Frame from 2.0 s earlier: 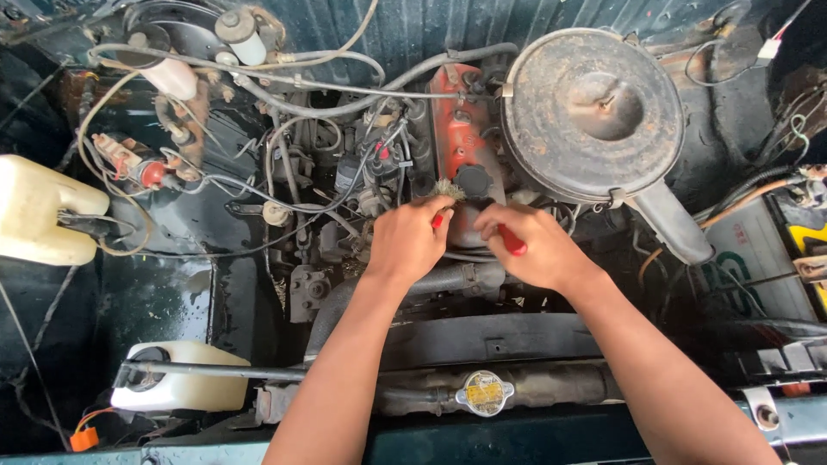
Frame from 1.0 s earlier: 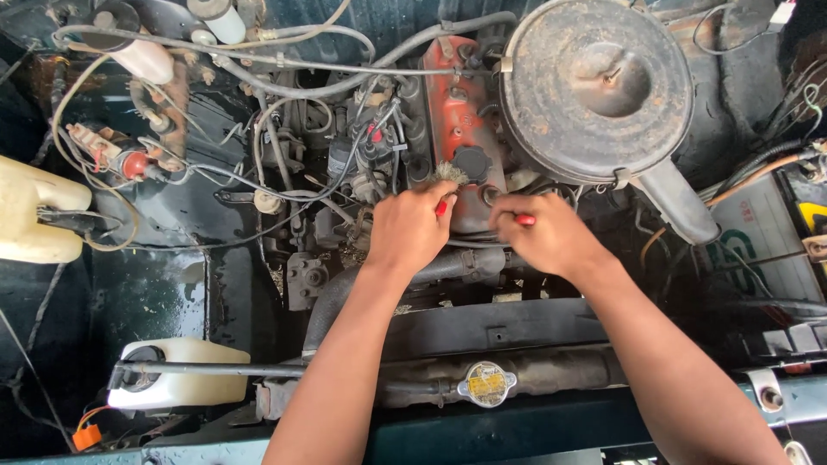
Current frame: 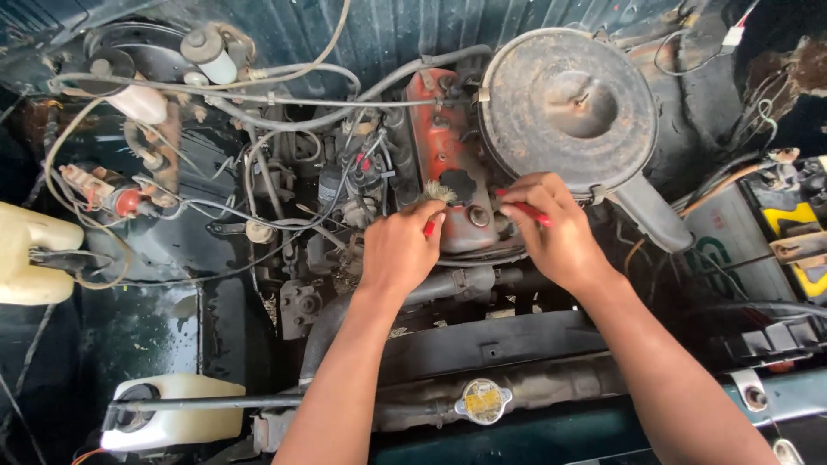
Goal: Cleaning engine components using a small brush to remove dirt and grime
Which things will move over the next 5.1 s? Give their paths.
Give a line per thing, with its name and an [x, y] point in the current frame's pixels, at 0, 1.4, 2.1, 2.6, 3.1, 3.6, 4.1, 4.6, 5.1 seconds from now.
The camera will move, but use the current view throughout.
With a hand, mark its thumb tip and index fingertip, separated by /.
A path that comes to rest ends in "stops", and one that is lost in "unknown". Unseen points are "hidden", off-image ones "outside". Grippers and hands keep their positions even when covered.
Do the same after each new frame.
small red-handled bristle brush: [435, 211] [444, 217] [445, 222] [445, 224] stops
red-handled scraping tool: [523, 211] [496, 234] [498, 239] [495, 241] [500, 231] [501, 231] [499, 237] [494, 244] [505, 224]
left hand: [439, 222]/[443, 214] [449, 228]/[452, 220] [452, 229]/[456, 222] [452, 232]/[456, 227] [453, 238]/[456, 232] stops
right hand: [505, 207]/[504, 200] [481, 229]/[467, 225] [483, 232]/[478, 231] [484, 232]/[478, 231] [497, 235]/[510, 247] [495, 227]/[500, 236] [499, 232]/[497, 235] [479, 238]/[470, 238] [497, 225]/[493, 229]

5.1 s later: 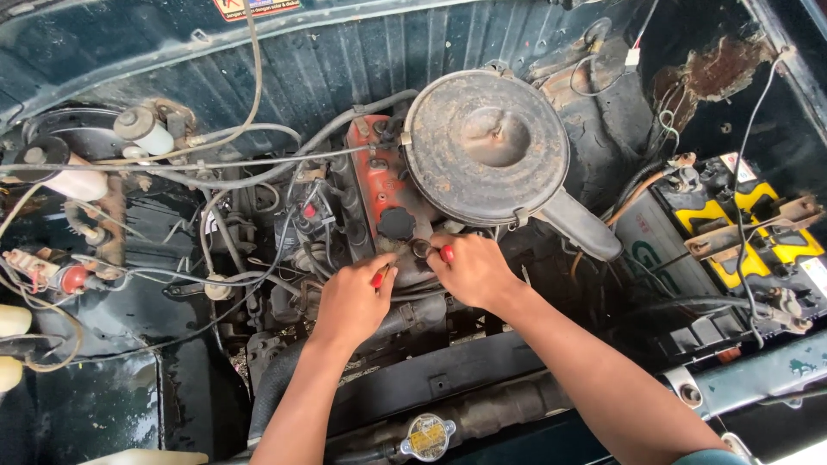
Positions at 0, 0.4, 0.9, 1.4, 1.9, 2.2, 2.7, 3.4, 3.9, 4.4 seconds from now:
red-handled scraping tool: [445, 253] [451, 240] [457, 237] [443, 247] [439, 250] [449, 241] stops
right hand: [436, 255]/[435, 259] [435, 238]/[436, 250] [441, 237]/[437, 243] [423, 242]/[420, 242] [414, 254]/[410, 259] [436, 240]/[434, 243] [436, 239]/[435, 247] [425, 251]/[427, 267] [419, 242]/[419, 250] [428, 234]/[435, 250]

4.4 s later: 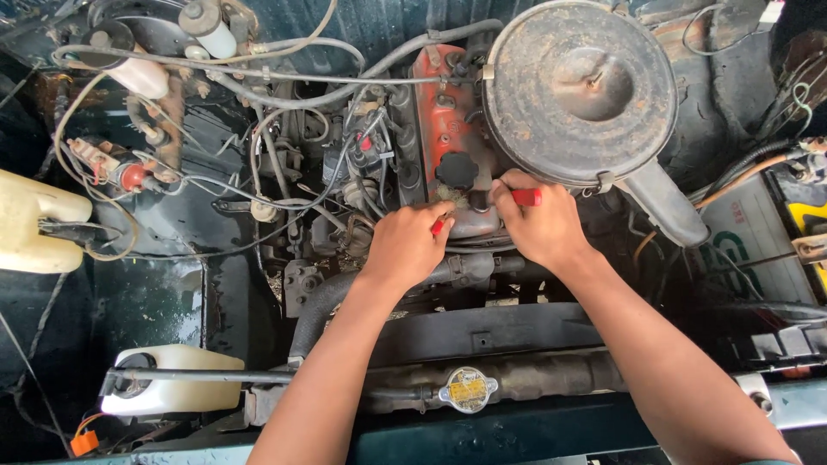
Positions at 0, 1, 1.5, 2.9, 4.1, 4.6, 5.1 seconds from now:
small red-handled bristle brush: [445, 214] [445, 213] [444, 214] [430, 197] [436, 199] [431, 197] [446, 217]
left hand: [448, 223]/[452, 210] [446, 221]/[452, 207] [448, 222]/[452, 208] [435, 208]/[438, 195] [437, 211]/[441, 199] [434, 210]/[439, 199] [446, 227]/[449, 229]
right hand: [497, 185]/[499, 204] [482, 194]/[493, 196] [481, 190]/[492, 196] [473, 203]/[478, 197] [496, 212]/[505, 228] [501, 210]/[498, 214] [495, 201]/[492, 209]

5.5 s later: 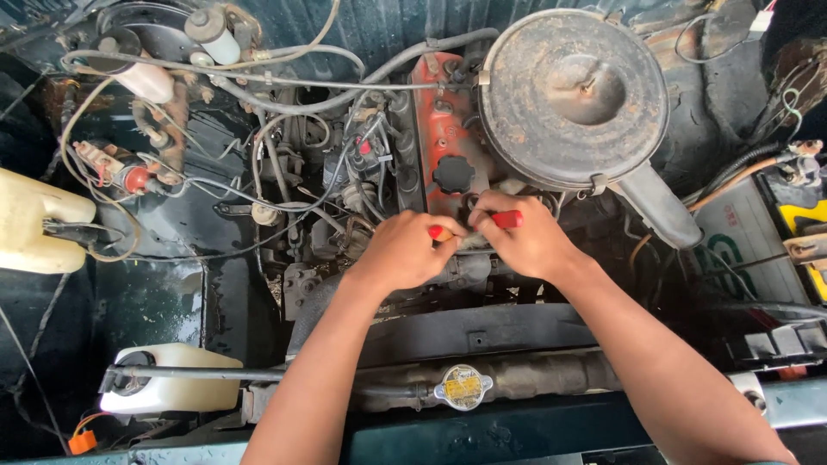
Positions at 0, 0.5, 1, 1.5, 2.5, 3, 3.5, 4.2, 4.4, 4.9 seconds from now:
small red-handled bristle brush: [445, 235] [431, 224] [429, 196] [434, 205] [436, 212] [438, 217] [440, 217] stops
red-handled scraping tool: [500, 221] [508, 215] [487, 230] [476, 235] [522, 211] [501, 225] [493, 225] [498, 214] [486, 214] [499, 219]
left hand: [456, 243]/[461, 247] [437, 234]/[443, 234] [432, 208]/[442, 200] [436, 216]/[445, 206] [437, 217]/[442, 212] [433, 219]/[438, 226] [434, 223]/[443, 217] [439, 223]/[445, 210] [438, 227]/[445, 217] [440, 227]/[449, 218]
right hand: [481, 215]/[476, 227] [494, 217]/[492, 224] [464, 228]/[461, 240] [441, 229]/[449, 252] [489, 198]/[534, 233] [462, 217]/[484, 246] [452, 227]/[461, 245] [472, 221]/[488, 241] [460, 221]/[461, 242] [490, 224]/[511, 234]

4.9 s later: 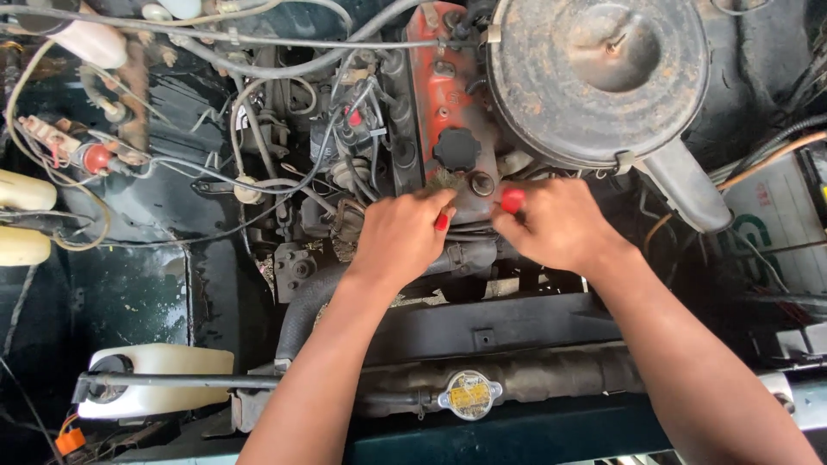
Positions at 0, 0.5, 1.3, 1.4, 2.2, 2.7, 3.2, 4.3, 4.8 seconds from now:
red-handled scraping tool: [510, 204] [490, 215] [507, 197] [523, 179] [535, 163] [500, 195] [518, 182] [540, 157] [507, 183]
right hand: [500, 211]/[523, 222] [471, 225]/[460, 230] [489, 211]/[492, 212] [511, 195]/[529, 205] [521, 177]/[551, 199] [478, 209]/[487, 214] [505, 190]/[529, 203] [534, 166]/[556, 184] [495, 194]/[524, 207]

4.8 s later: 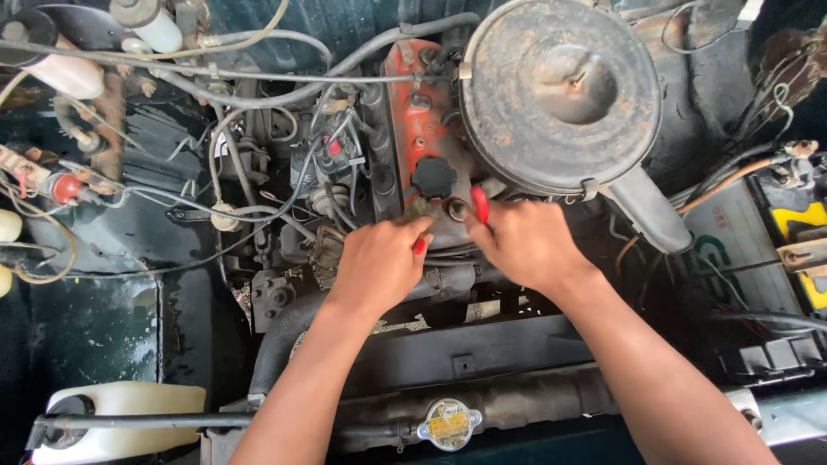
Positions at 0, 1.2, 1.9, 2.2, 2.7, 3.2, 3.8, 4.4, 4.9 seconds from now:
small red-handled bristle brush: [421, 231] [419, 229] [425, 227] [431, 224] [428, 221] [427, 224] [477, 255] [444, 257] [440, 258]
red-handled scraping tool: [481, 208] [460, 231] [487, 198] [474, 216] [493, 202] [499, 189] [512, 183] [507, 184] [502, 194]
left hand: [421, 244]/[430, 230] [419, 240]/[424, 231] [421, 237]/[428, 227] [427, 235]/[437, 222] [424, 230]/[433, 225] [424, 235]/[434, 232] [480, 266]/[492, 262] [450, 258]/[462, 256] [446, 263]/[439, 264]
right hand: [470, 219]/[497, 231] [441, 247]/[457, 248] [473, 217]/[500, 229] [451, 230]/[460, 249] [478, 212]/[503, 220] [481, 199]/[515, 218] [494, 188]/[514, 184] [487, 190]/[505, 191] [478, 195]/[497, 200]

